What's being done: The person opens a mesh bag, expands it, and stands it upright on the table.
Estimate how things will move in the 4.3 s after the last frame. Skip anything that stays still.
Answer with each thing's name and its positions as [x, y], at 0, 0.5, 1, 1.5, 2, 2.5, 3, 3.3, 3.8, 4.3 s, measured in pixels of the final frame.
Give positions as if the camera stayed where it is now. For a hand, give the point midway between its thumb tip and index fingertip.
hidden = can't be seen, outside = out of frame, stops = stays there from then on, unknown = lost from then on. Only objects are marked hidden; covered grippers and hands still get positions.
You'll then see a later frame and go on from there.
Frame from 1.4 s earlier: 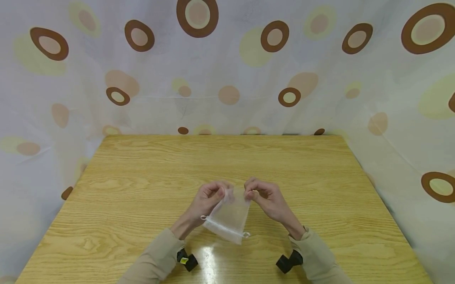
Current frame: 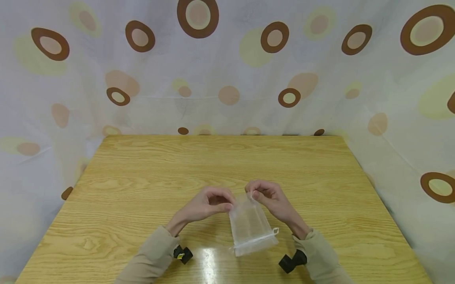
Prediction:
white mesh drawstring bag: [250, 225] [240, 218] [231, 213] [240, 217] [238, 206] [238, 200] [238, 203] [236, 210] [237, 224] [246, 224]
left hand: [240, 202] [238, 192] [234, 181] [235, 193] [236, 187] [231, 183] [227, 184] [230, 189] [228, 196] [232, 204]
right hand: [254, 193] [253, 192] [251, 196] [252, 196] [247, 182] [246, 184] [248, 186] [245, 186] [249, 200] [251, 195]

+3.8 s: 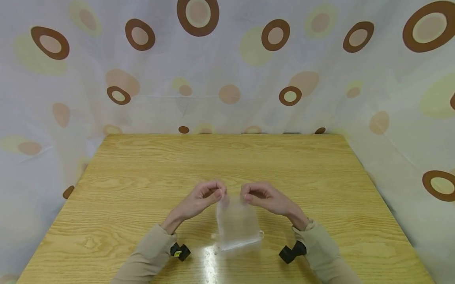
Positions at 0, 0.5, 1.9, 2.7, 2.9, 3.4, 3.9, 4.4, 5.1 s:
white mesh drawstring bag: [237, 222] [247, 223] [249, 229] [257, 233] [256, 230] [256, 226] [249, 216] [248, 208] [234, 194]
left hand: [229, 195] [233, 203] [226, 197] [236, 213] [237, 208] [234, 208] [233, 195] [233, 184] [227, 180]
right hand: [250, 199] [251, 194] [257, 194] [256, 196] [256, 196] [256, 191] [255, 189] [255, 183] [254, 180]

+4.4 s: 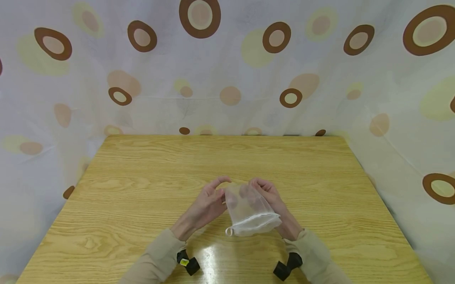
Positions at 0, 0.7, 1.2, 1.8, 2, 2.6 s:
white mesh drawstring bag: [249, 209] [235, 195] [232, 183] stops
left hand: [233, 185] [227, 181] [226, 178] stops
right hand: [256, 185] [255, 181] [249, 180] stops

